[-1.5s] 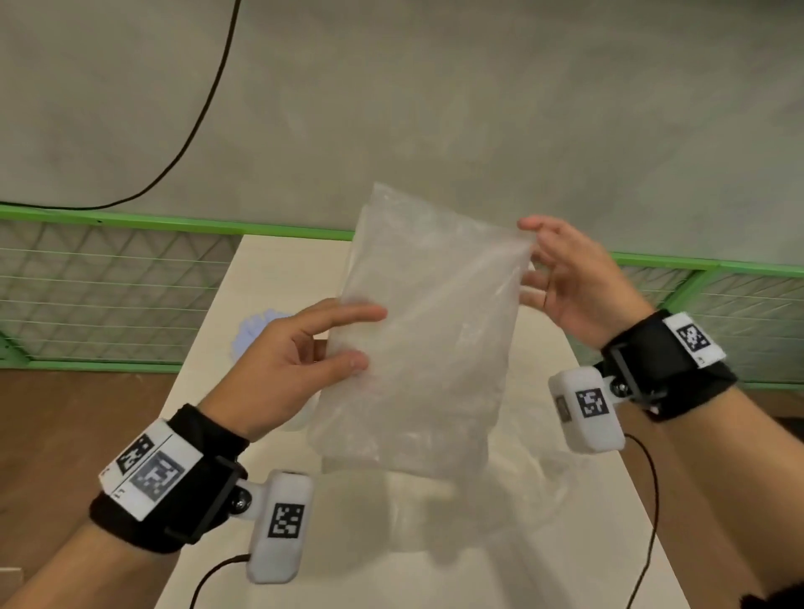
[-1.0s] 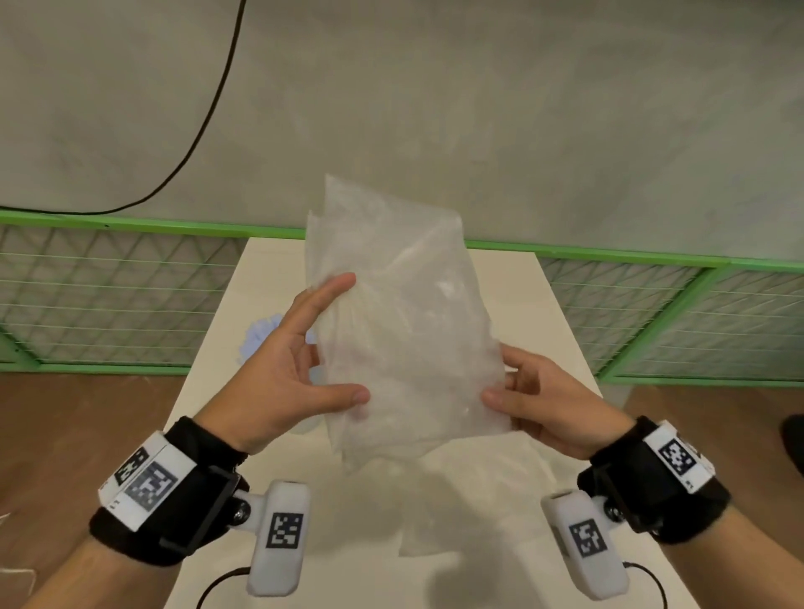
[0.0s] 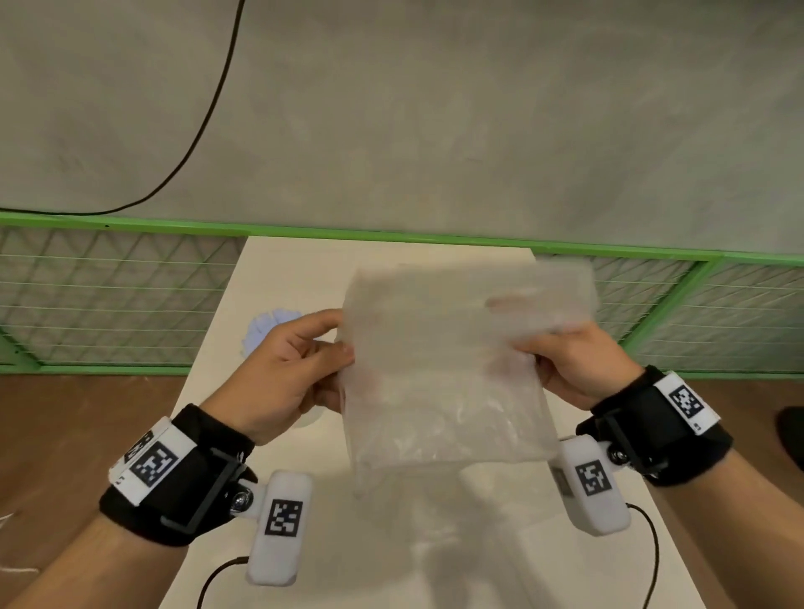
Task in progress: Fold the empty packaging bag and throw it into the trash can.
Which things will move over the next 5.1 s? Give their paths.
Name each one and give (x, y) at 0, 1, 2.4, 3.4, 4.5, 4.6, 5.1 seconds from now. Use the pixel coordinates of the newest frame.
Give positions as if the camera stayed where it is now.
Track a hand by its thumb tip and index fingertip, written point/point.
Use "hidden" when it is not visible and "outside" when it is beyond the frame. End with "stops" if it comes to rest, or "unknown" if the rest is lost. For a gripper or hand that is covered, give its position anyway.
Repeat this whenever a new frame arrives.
translucent folded plastic bag: (450, 370) (444, 321) (441, 369) (433, 373) (389, 399) (379, 393) (346, 376)
clear plastic bag with label: (475, 502) (475, 502) (475, 502) (475, 502) (472, 477) (465, 485) (427, 440)
left hand: (352, 351)/(378, 334) (411, 404)/(408, 300) (403, 364)/(417, 338) (409, 400)/(430, 354) (373, 412)/(374, 390) (381, 384)/(379, 387) (323, 349)/(342, 347)
right hand: (498, 356)/(494, 323) (523, 333)/(496, 309) (470, 362)/(453, 360) (495, 365)/(487, 318) (496, 442)/(504, 431) (491, 448)/(490, 426) (507, 312)/(501, 320)

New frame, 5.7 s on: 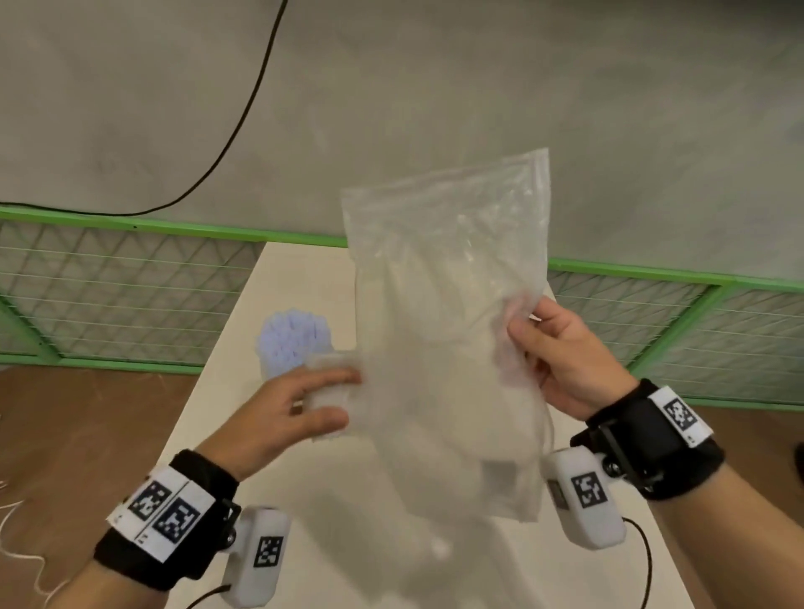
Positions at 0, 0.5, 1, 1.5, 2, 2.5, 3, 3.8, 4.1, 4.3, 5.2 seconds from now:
translucent folded plastic bag: (352, 394) (389, 427) (368, 377) (396, 376) (393, 348) (381, 369) (354, 270) (363, 342) (379, 336) (385, 316) (404, 360)
clear plastic bag with label: (452, 339) (496, 305) (470, 297) (440, 340) (436, 327) (455, 376) (431, 322) (422, 295) (430, 290) (434, 289) (417, 346)
left hand: (342, 416)/(365, 368) (400, 430)/(413, 415) (372, 362)/(365, 362) (375, 357)/(385, 353) (365, 331)/(372, 306) (347, 321)/(348, 333) (369, 330)/(336, 289) (370, 377)/(379, 312) (409, 334)/(399, 296) (416, 334)/(415, 278) (402, 344)/(437, 332)
right hand: (517, 329)/(495, 313) (561, 245)/(539, 223) (529, 363)/(521, 259) (510, 370)/(477, 338) (514, 314)/(499, 290) (551, 287)/(530, 297) (509, 324)/(495, 258) (481, 349)/(498, 236) (451, 315)/(484, 236) (453, 331)/(449, 264) (465, 312)/(502, 310)

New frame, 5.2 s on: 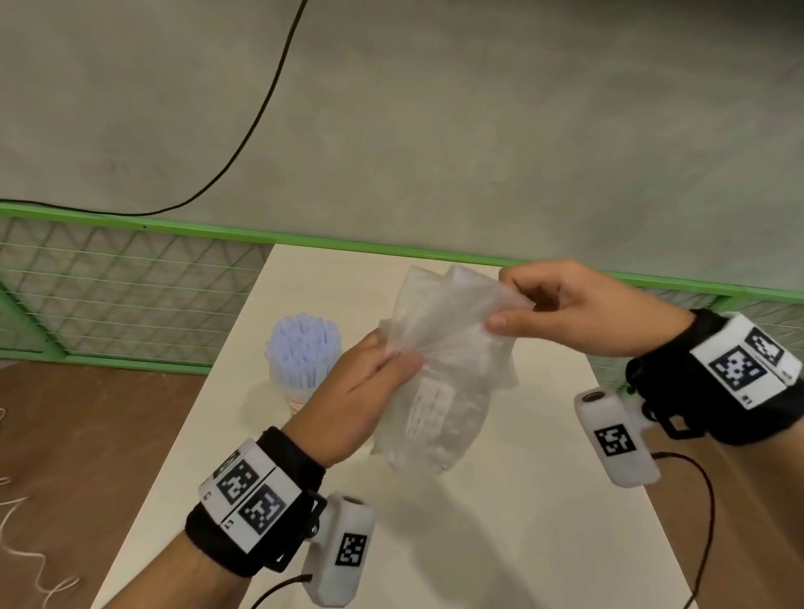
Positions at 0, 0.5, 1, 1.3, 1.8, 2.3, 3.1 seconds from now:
translucent folded plastic bag: (421, 370) (427, 352) (447, 381) (455, 405) (429, 377) (444, 379) (493, 390)
clear plastic bag with label: (450, 364) (463, 353) (478, 369) (463, 400) (432, 377) (446, 379) (495, 390)
left hand: (419, 354)/(455, 343) (429, 352)/(459, 336) (462, 377)/(470, 385) (429, 359)/(461, 364) (421, 387)/(435, 351) (457, 398)/(439, 331) (491, 401)/(490, 394)
right hand: (484, 323)/(521, 321) (467, 355)/(455, 336) (471, 342)/(456, 318) (447, 377)/(422, 347) (502, 406)/(442, 328) (439, 325)/(445, 332) (467, 316)/(486, 284)

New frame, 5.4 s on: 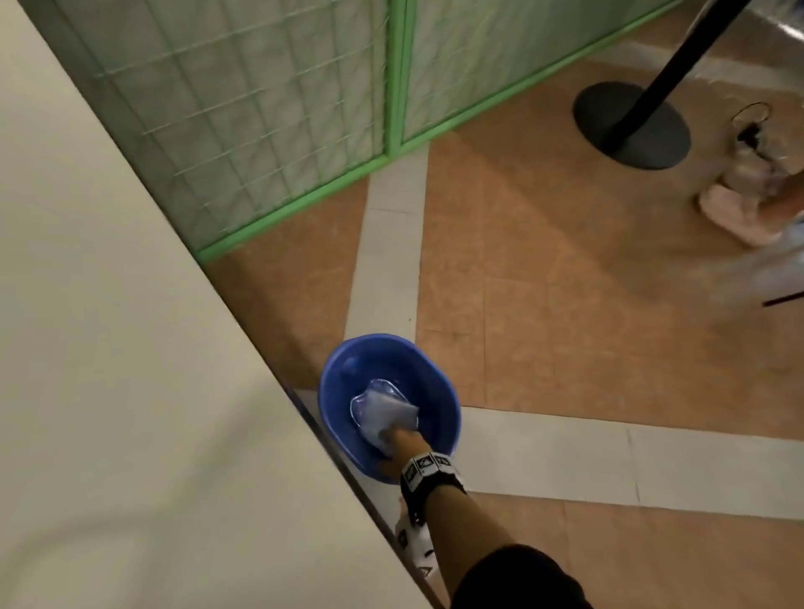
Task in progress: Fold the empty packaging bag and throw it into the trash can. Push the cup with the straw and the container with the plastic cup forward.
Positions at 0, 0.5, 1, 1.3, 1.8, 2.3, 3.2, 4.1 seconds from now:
right hand: (379, 460)/(381, 430) (384, 282)/(354, 290) unknown

